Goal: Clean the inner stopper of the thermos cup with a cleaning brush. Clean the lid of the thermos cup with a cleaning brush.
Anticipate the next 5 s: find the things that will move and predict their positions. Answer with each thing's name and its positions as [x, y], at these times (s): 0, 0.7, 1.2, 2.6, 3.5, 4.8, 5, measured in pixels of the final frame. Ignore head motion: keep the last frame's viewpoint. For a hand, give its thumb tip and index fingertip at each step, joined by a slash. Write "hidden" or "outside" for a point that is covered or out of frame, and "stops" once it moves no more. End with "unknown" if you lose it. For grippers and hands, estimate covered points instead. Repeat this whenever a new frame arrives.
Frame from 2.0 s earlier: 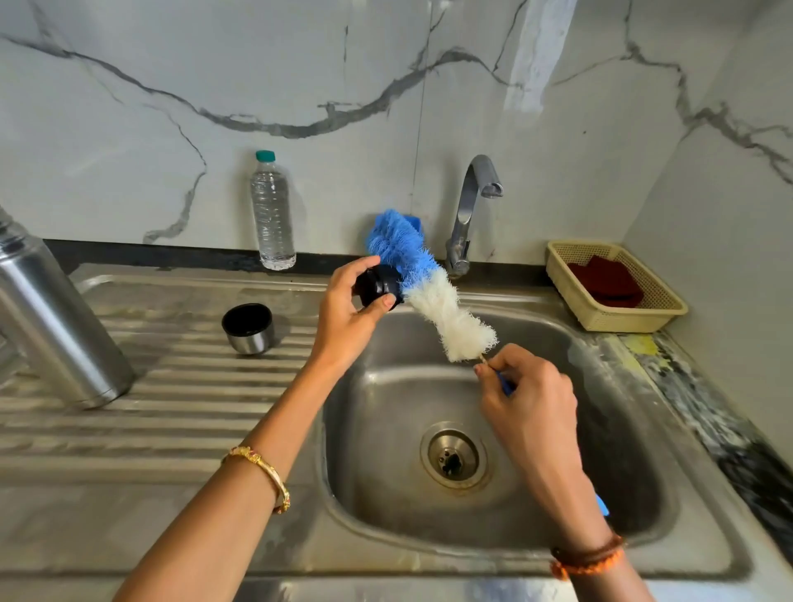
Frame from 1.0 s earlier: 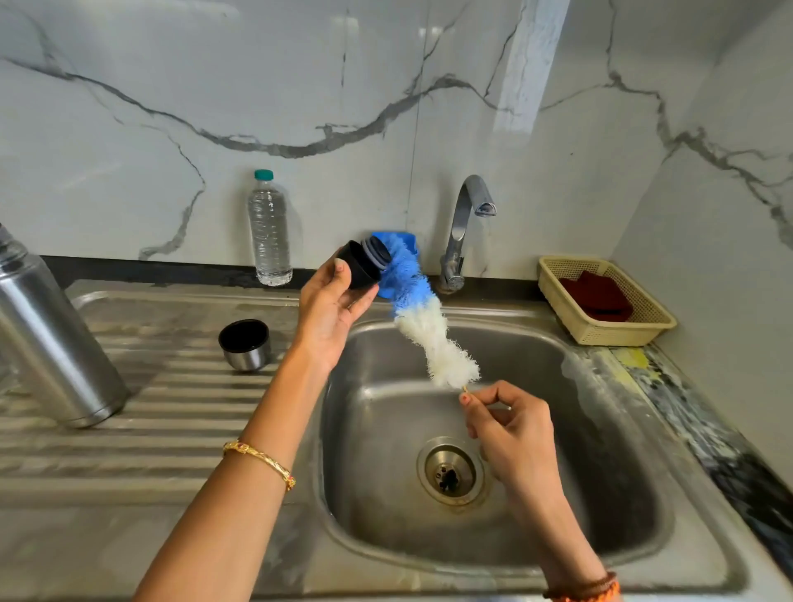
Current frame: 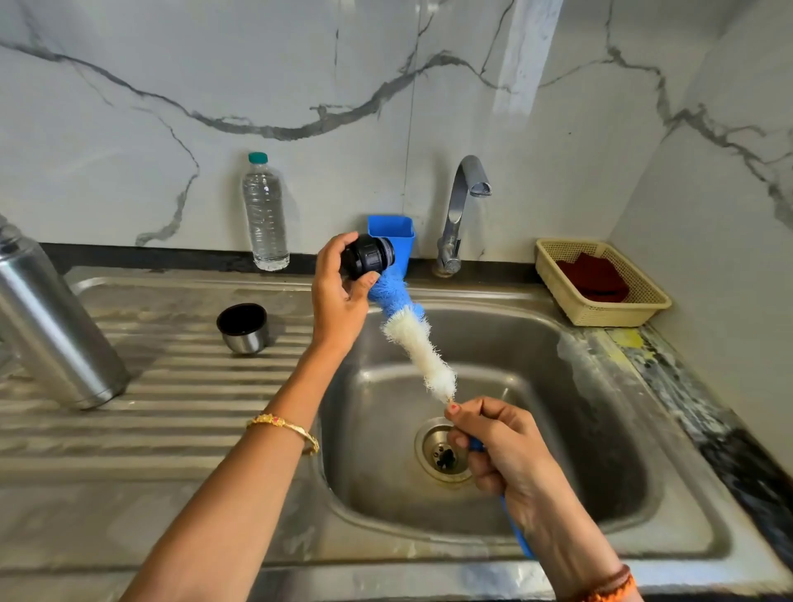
black thermos stopper: [368, 256] [290, 320] [155, 390] stops
steel cup-shaped thermos lid: [243, 329] [243, 329] [243, 329] [249, 325] [389, 296] [357, 253] [357, 261]
blue and white bottle brush: [431, 366] [431, 378] [341, 388] [346, 372] [497, 371] [463, 325] [456, 335]
left hand: [371, 276]/[357, 237] [322, 322]/[292, 308] [196, 398]/[138, 364] [271, 333]/[227, 314] [390, 251]/[402, 256] [360, 217]/[354, 223] [361, 229]/[359, 225]
right hand: [444, 407]/[464, 426] [441, 422]/[449, 435] [355, 426]/[352, 448] [357, 411]/[357, 417] [534, 406]/[530, 424] [512, 357]/[520, 359] [492, 365]/[493, 390]

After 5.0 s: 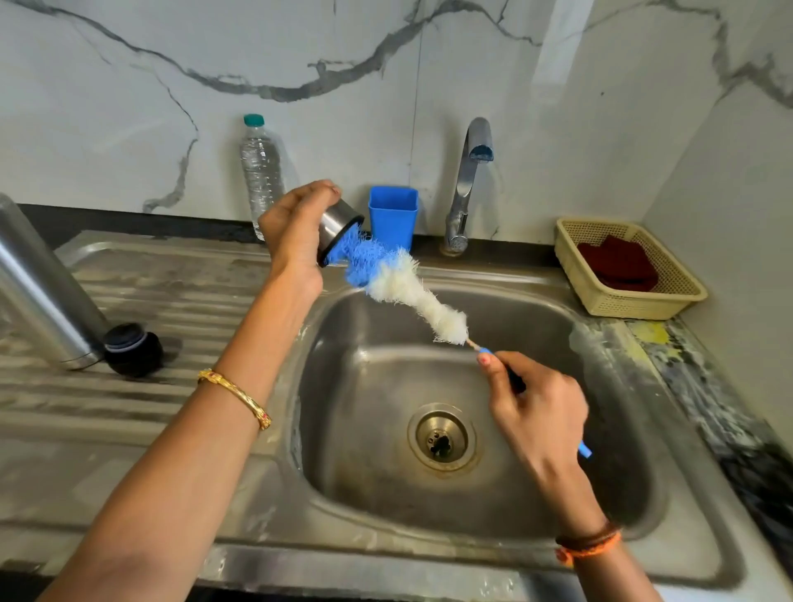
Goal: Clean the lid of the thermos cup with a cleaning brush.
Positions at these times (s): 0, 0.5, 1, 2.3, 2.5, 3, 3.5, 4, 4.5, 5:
steel cup-shaped thermos lid: [336, 230] [342, 234] [324, 208] [315, 203] [305, 225] [324, 194] [274, 193] [288, 189] [321, 214] [336, 216]
blue and white bottle brush: [440, 317] [458, 308] [444, 307] [427, 324] [440, 298] [436, 338] [436, 281] [387, 300] [392, 302] [396, 309]
left hand: [341, 195]/[335, 189] [338, 196]/[330, 200] [325, 170]/[317, 177] [314, 159]/[313, 159] [303, 187]/[299, 192] [312, 149]/[315, 156] [251, 161]/[270, 173] [279, 161]/[285, 172] [308, 182]/[300, 196] [314, 202]/[318, 197]
right hand: [476, 352]/[477, 380] [502, 342]/[513, 355] [483, 343]/[500, 352] [464, 347]/[468, 385] [489, 330]/[498, 334] [471, 372]/[499, 420] [459, 342]/[434, 373] [399, 374]/[379, 391] [399, 374]/[378, 378] [408, 375]/[397, 413]

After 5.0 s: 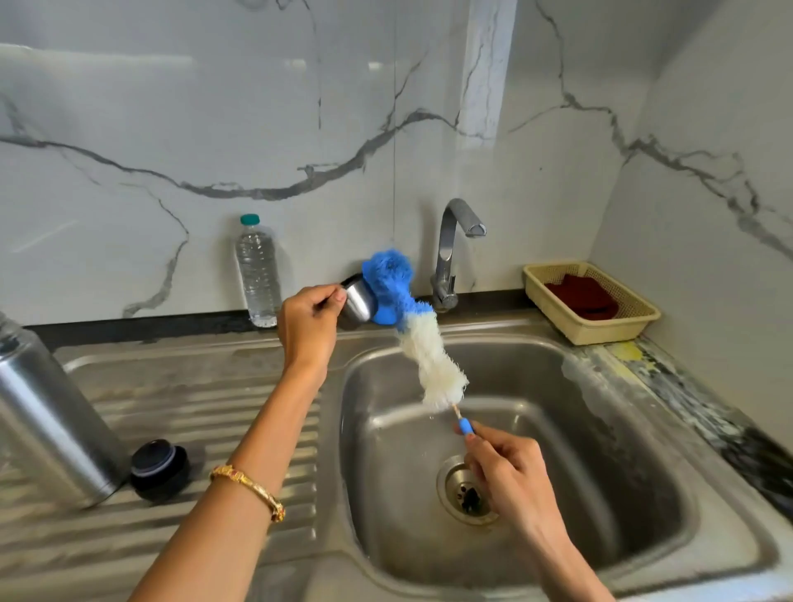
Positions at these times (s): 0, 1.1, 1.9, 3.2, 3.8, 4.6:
steel cup-shaped thermos lid: [358, 299] [380, 285] [375, 296] [369, 301] [363, 296] [344, 304]
blue and white bottle brush: [440, 376] [450, 379] [444, 372] [422, 411] [446, 385] [434, 399]
left hand: [338, 290]/[339, 285] [364, 293]/[361, 275] [360, 306]/[347, 286] [335, 314]/[337, 299] [346, 311]/[354, 316] [342, 303]/[336, 305]
right hand: [465, 435]/[466, 475] [478, 441]/[456, 450] [469, 426]/[451, 449] [458, 464]/[442, 486] [468, 443]/[444, 457] [465, 451]/[454, 472]

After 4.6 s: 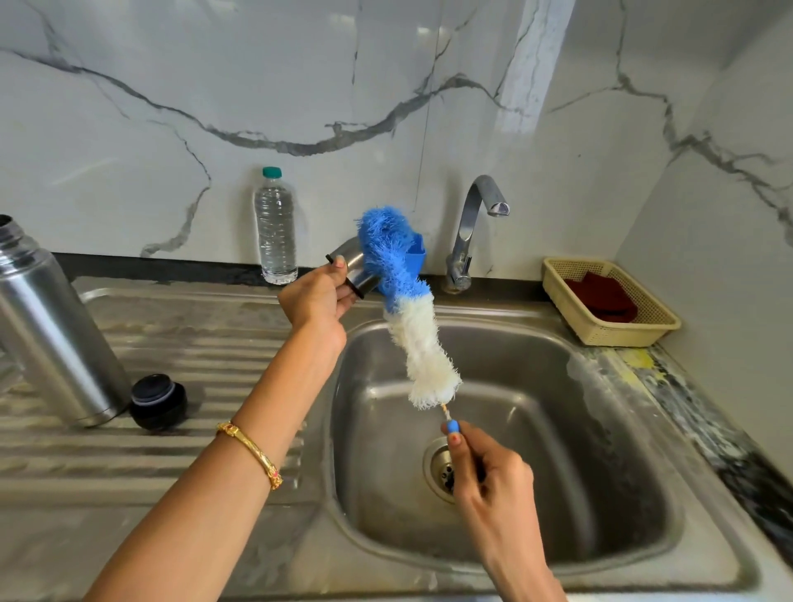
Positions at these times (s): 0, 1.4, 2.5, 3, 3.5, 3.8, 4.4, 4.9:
steel cup-shaped thermos lid: [353, 266] [374, 249] [374, 216] [391, 242] [367, 217] [373, 274] [229, 384] [238, 380]
blue and white bottle brush: [430, 371] [446, 348] [457, 363] [465, 333] [440, 364] [410, 362] [392, 378] [408, 386]
left hand: [351, 264]/[344, 265] [361, 247]/[351, 228] [362, 234]/[366, 235] [373, 247]/[370, 248] [344, 221]/[331, 213] [347, 277]/[341, 257] [227, 387]/[227, 392] [245, 379]/[231, 371]
right hand: [453, 426]/[440, 444] [470, 407]/[447, 419] [472, 428]/[445, 439] [478, 392]/[455, 404] [459, 421]/[434, 435] [430, 409]/[407, 425] [407, 426]/[389, 437] [439, 420]/[440, 408]

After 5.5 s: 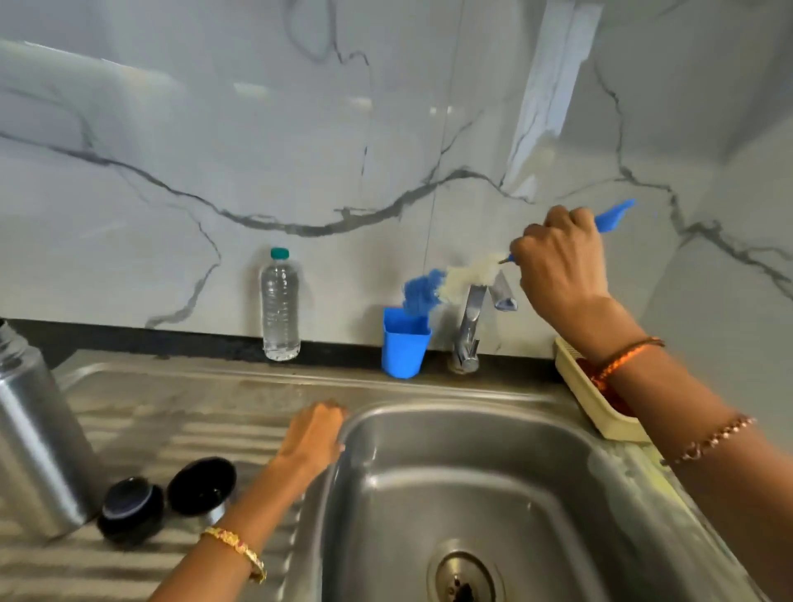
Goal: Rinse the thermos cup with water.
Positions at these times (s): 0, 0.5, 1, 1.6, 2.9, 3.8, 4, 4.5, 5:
blue and white bottle brush: [483, 269] [441, 286] [429, 294] [442, 286] stops
left hand: [342, 440]/[345, 419] [331, 449]/[330, 416] [324, 454]/[328, 422] [322, 483]/[331, 418] [323, 483]/[323, 430] [324, 480]/[324, 431] [327, 480]/[323, 437] [325, 479]/[323, 433] [87, 450]/outside
right hand: [543, 262]/[532, 268] [464, 245]/[459, 239] [460, 270]/[448, 244] [454, 435]/[453, 419] [463, 348]/[460, 349] [464, 349]/[457, 346] [467, 351]/[460, 347] [483, 354]/[482, 365] [265, 399]/[266, 389]

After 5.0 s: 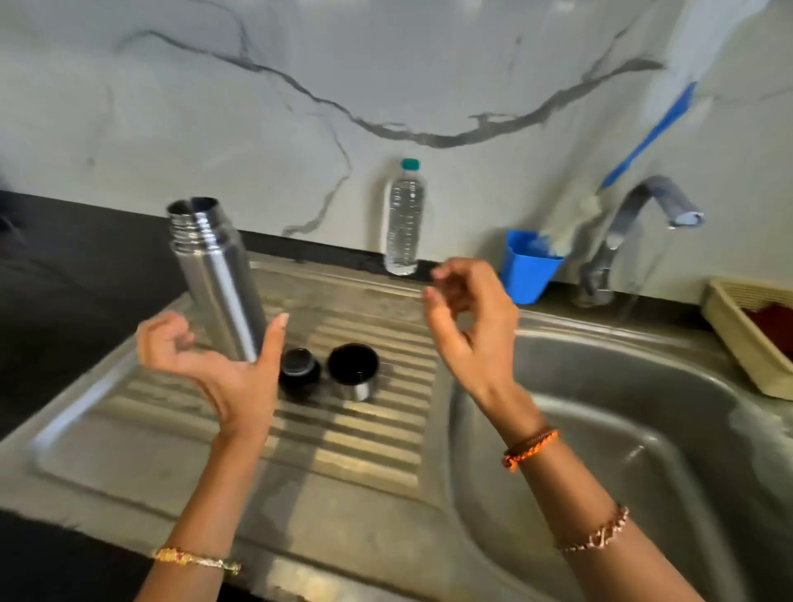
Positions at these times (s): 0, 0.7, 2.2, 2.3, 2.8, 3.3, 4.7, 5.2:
steel thermos body: [222, 285] [259, 201] [579, 328] [571, 328] [572, 325] [578, 326] [588, 336] [588, 325]
left hand: [280, 311]/[181, 310] [278, 282]/[251, 212] [495, 345]/[519, 371] [493, 342]/[511, 362] [500, 347]/[530, 375] [504, 337]/[512, 349] [508, 325]/[521, 326] [505, 321]/[522, 323]
right hand: [428, 285]/[431, 275] [265, 159]/[301, 149] [627, 272]/[613, 260] [603, 264]/[600, 264] [598, 253]/[607, 257] [614, 261]/[623, 270] [590, 309]/[583, 311] [612, 292]/[609, 288]

